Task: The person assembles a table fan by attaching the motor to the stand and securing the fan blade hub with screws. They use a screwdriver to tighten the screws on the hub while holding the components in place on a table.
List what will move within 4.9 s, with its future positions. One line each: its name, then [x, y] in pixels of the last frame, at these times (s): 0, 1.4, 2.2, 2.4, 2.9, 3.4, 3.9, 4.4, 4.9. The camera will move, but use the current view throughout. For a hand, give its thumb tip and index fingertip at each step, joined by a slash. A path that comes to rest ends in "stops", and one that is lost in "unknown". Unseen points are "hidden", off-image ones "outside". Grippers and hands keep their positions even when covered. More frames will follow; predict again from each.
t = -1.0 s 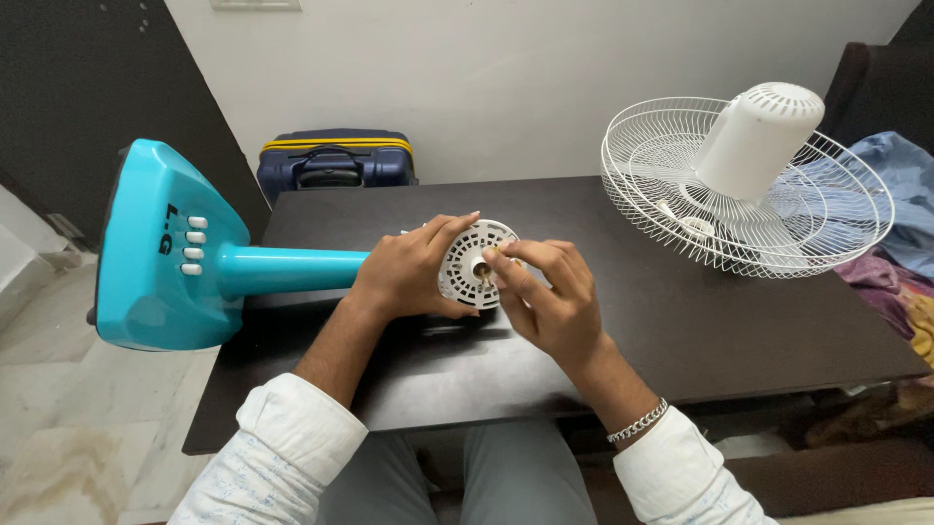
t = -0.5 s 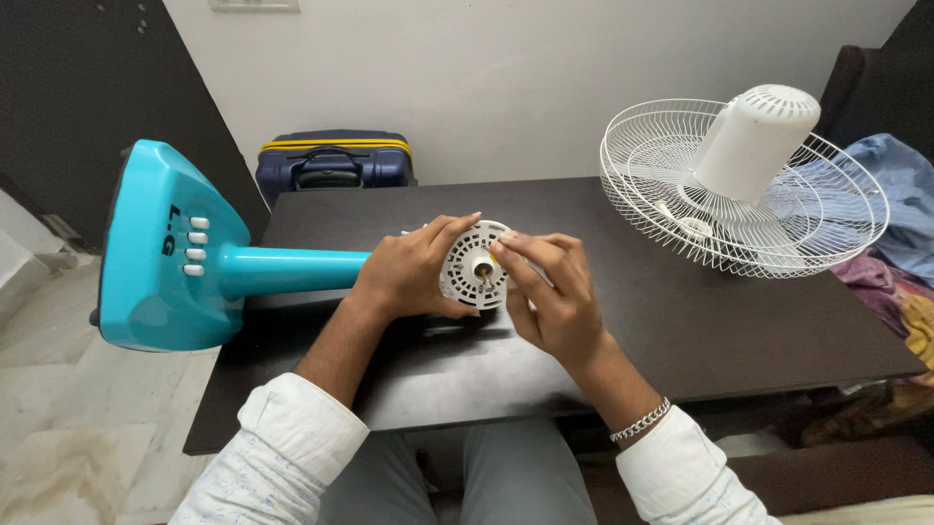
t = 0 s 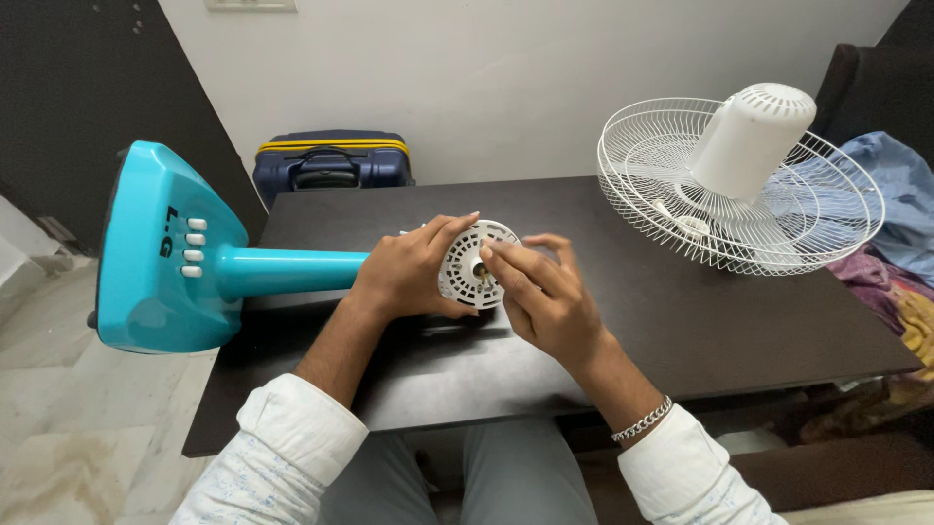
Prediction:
right hand: [507, 276]/[485, 254] [492, 281]/[479, 254] [505, 280]/[491, 254] [490, 285]/[479, 276] [492, 274]/[486, 255] [489, 268]/[482, 257] [492, 270]/[482, 256] [480, 280]/[500, 265] [496, 274]/[505, 242]

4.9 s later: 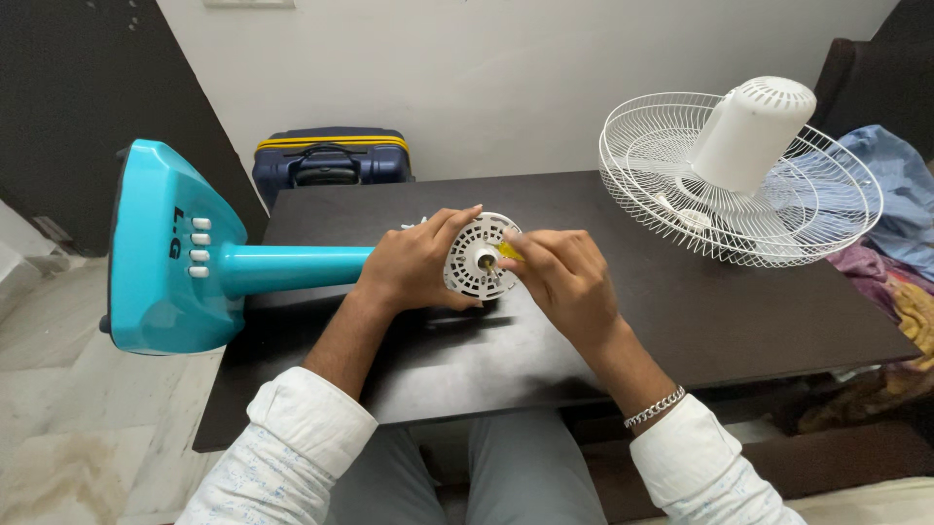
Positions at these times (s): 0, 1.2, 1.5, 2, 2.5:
yellow-handled screwdriver: [508, 254] [510, 261] [507, 255] [503, 271] [494, 272]
right hand: [501, 267]/[511, 235] [499, 282]/[506, 237] [489, 267]/[504, 264] [494, 278]/[486, 266] [502, 266]/[489, 243]

